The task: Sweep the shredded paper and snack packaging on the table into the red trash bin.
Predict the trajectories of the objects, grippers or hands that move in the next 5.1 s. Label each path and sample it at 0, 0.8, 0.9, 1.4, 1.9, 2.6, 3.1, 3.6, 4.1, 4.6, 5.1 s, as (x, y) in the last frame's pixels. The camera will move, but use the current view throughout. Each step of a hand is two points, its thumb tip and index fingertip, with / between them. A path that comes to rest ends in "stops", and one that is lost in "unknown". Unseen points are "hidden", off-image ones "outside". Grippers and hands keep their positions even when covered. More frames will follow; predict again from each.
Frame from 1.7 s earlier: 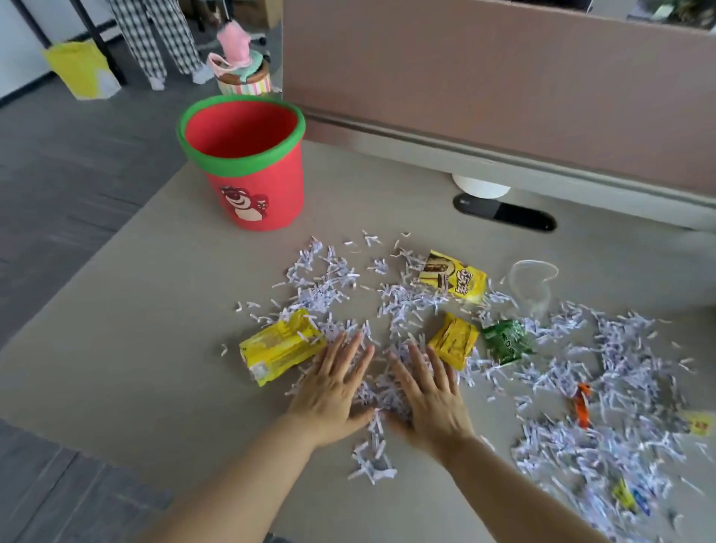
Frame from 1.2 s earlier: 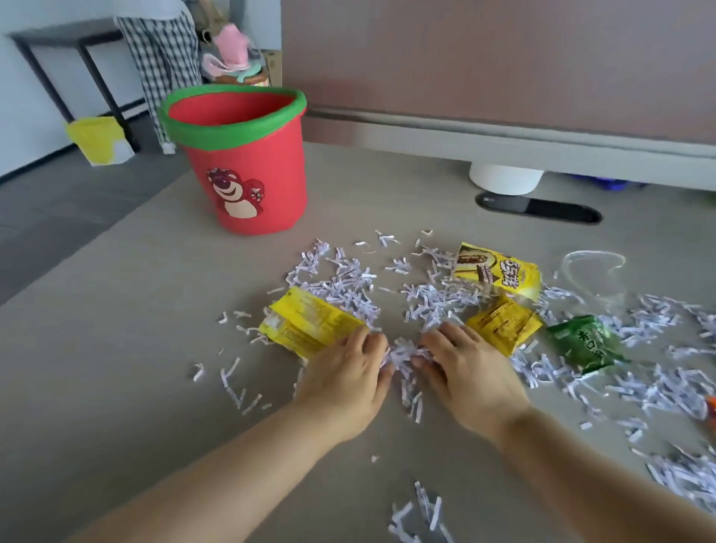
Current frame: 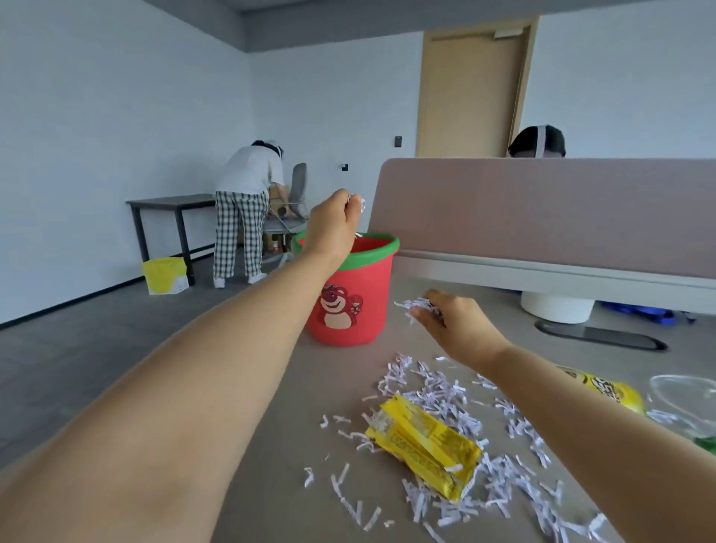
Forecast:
long yellow snack wrapper: (425, 444) (425, 444) (425, 444) (425, 444) (425, 444) (425, 444) (425, 444) (469, 426) (458, 407) (450, 374) (349, 206)
bunch of shredded white paper: (421, 307) (412, 279) (410, 278) (374, 204) hidden hidden hidden hidden hidden hidden hidden
bunch of shredded white paper: hidden hidden hidden hidden hidden (536, 487) (536, 487) (566, 481) (518, 405) (532, 375) (426, 237)
left hand: (354, 193)/(351, 216) (367, 228)/(358, 239) (369, 214)/(355, 243) (358, 294)/(353, 268) (322, 314)/(304, 282) (351, 352)/(352, 327) (459, 525)/(432, 386) (509, 485)/(459, 424) (481, 433)/(461, 388) (469, 369)/(449, 395) (364, 198)/(351, 221)
right hand: (413, 306)/(432, 317) (407, 284)/(422, 296) (405, 282)/(414, 296) (366, 208)/(382, 224) (310, 238)/(330, 261) (416, 280)/(402, 274) (525, 494)/(517, 410) outside/(535, 424) (497, 410)/(495, 381) (498, 364)/(525, 385) (413, 234)/(442, 256)

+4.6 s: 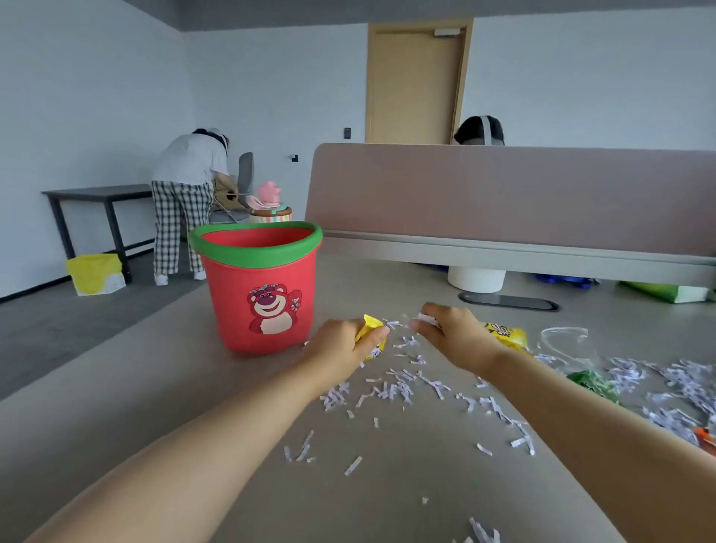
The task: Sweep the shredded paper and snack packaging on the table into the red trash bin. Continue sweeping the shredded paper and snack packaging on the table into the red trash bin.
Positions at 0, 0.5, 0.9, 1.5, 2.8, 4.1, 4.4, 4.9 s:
long yellow snack wrapper: (371, 334) (276, 184) (291, 239) hidden hidden hidden hidden hidden
bunch of shredded white paper: (426, 320) (334, 204) (312, 194) (280, 178) hidden hidden hidden hidden
left hand: (384, 326)/(368, 350) (286, 173)/(277, 197) (285, 246)/(286, 230) (263, 210)/(275, 231) (235, 254)/(238, 249) (376, 334)/(358, 308) (381, 331)/(377, 304) (385, 347)/(391, 339)
right hand: (409, 319)/(430, 335) (331, 206)/(355, 224) (312, 196)/(335, 213) (276, 179)/(293, 197) (269, 218)/(275, 236) (404, 329)/(418, 307) (400, 327)/(388, 317) (445, 368)/(424, 366)

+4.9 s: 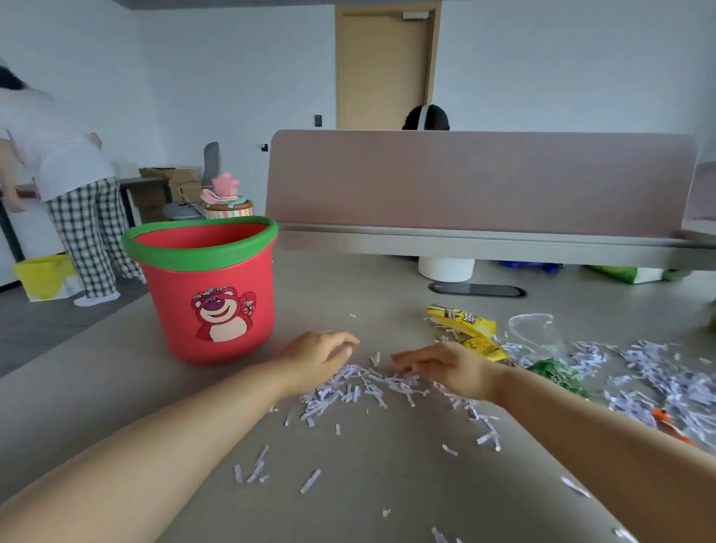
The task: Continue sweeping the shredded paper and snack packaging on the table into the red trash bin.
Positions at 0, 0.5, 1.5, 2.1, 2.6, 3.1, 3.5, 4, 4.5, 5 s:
bunch of shredded white paper: (360, 386) (387, 385) (408, 386) (391, 376) (287, 198) (268, 190) (251, 187) hidden hidden hidden
left hand: (350, 348)/(357, 338) (379, 336)/(379, 321) (403, 410)/(386, 346) (381, 359)/(368, 371) (224, 181)/(220, 203) (219, 220)/(229, 235) (210, 205)/(200, 237) (145, 227)/(147, 245) (136, 226)/(147, 248) (167, 288)/(175, 280)
right hand: (413, 366)/(391, 365) (447, 358)/(433, 344) (422, 424)/(426, 354) (400, 362)/(409, 367) (281, 195)/(292, 211) (260, 184)/(267, 202) (240, 184)/(250, 201) (191, 232)/(196, 224) (214, 223)/(198, 218) (236, 220)/(229, 223)

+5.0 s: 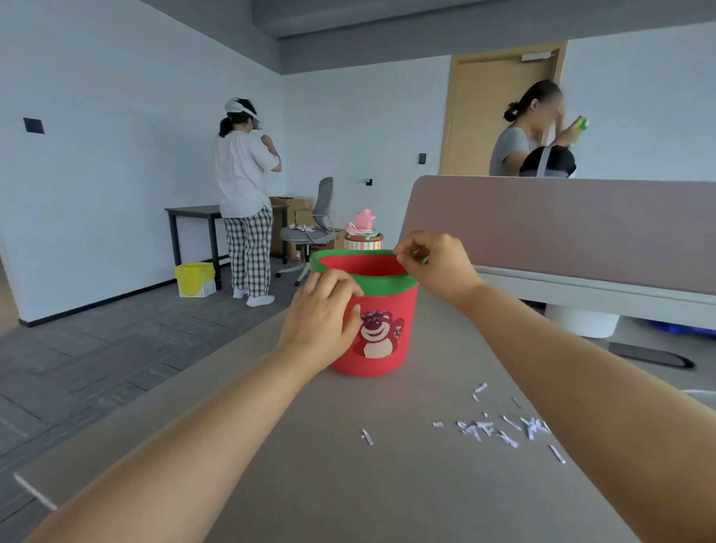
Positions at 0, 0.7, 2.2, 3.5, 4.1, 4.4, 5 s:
green snack wrapper: outside outside outside (649, 419) (537, 261) (450, 193) (412, 186)
bunch of shredded white paper: hidden hidden (616, 454) (602, 436) (471, 279) (428, 276) (364, 272)
left hand: (355, 306)/(355, 300) (561, 524)/(507, 440) (663, 502)/(603, 381) (616, 427)/(587, 429) (469, 258)/(449, 278) (399, 225)/(385, 238) (383, 260)/(374, 264)
right hand: (406, 255)/(398, 257) (599, 431)/(585, 423) outside (683, 421)/(681, 427) (556, 259)/(566, 286) (464, 194)/(463, 214) (428, 184)/(428, 203)

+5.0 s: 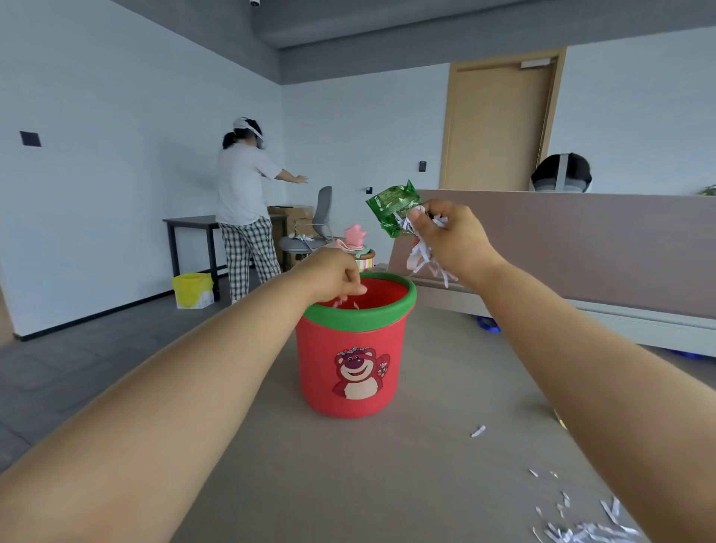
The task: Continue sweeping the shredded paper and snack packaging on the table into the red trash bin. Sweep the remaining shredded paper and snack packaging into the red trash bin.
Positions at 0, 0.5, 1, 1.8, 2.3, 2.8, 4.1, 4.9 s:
green snack wrapper: (395, 208) (380, 190) (324, 284) hidden hidden hidden hidden hidden
left hand: (367, 288)/(357, 291) (352, 261)/(331, 289) (304, 292)/(297, 302) (327, 304)/(326, 300) (483, 474)/(453, 409) outside/(600, 505) outside outside
right hand: (412, 205)/(414, 225) (398, 187)/(398, 213) (325, 294)/(334, 288) (375, 288)/(367, 275) (547, 430)/(533, 419) outside outside outside

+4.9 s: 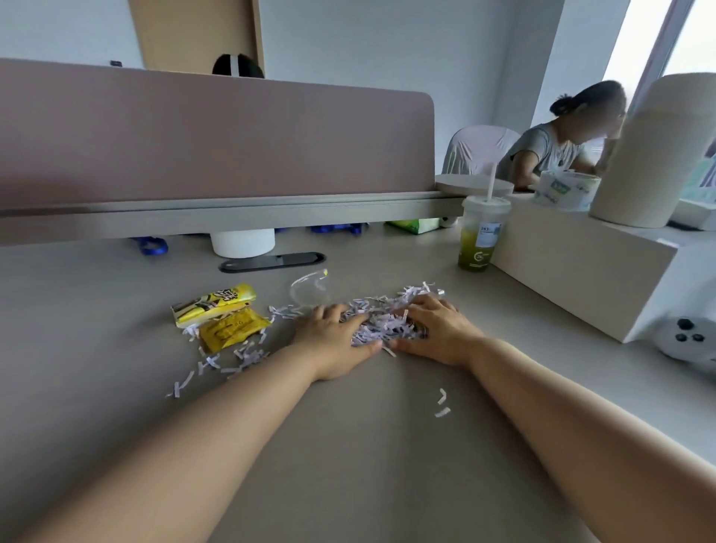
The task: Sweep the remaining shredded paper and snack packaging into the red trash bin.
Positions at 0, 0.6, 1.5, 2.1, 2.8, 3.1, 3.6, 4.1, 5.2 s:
clear plastic cup: (312, 291) (283, 316) outside outside hidden hidden hidden hidden hidden
large bunch of shredded white paper: (384, 320) (368, 321) outside outside outside outside hidden hidden hidden
left hand: (378, 341)/(366, 310) (342, 318)/(327, 335) outside outside outside outside outside outside (5, 493)/outside
right hand: (388, 343)/(391, 307) (375, 322)/(395, 325) outside outside outside outside outside outside (70, 395)/(68, 336)

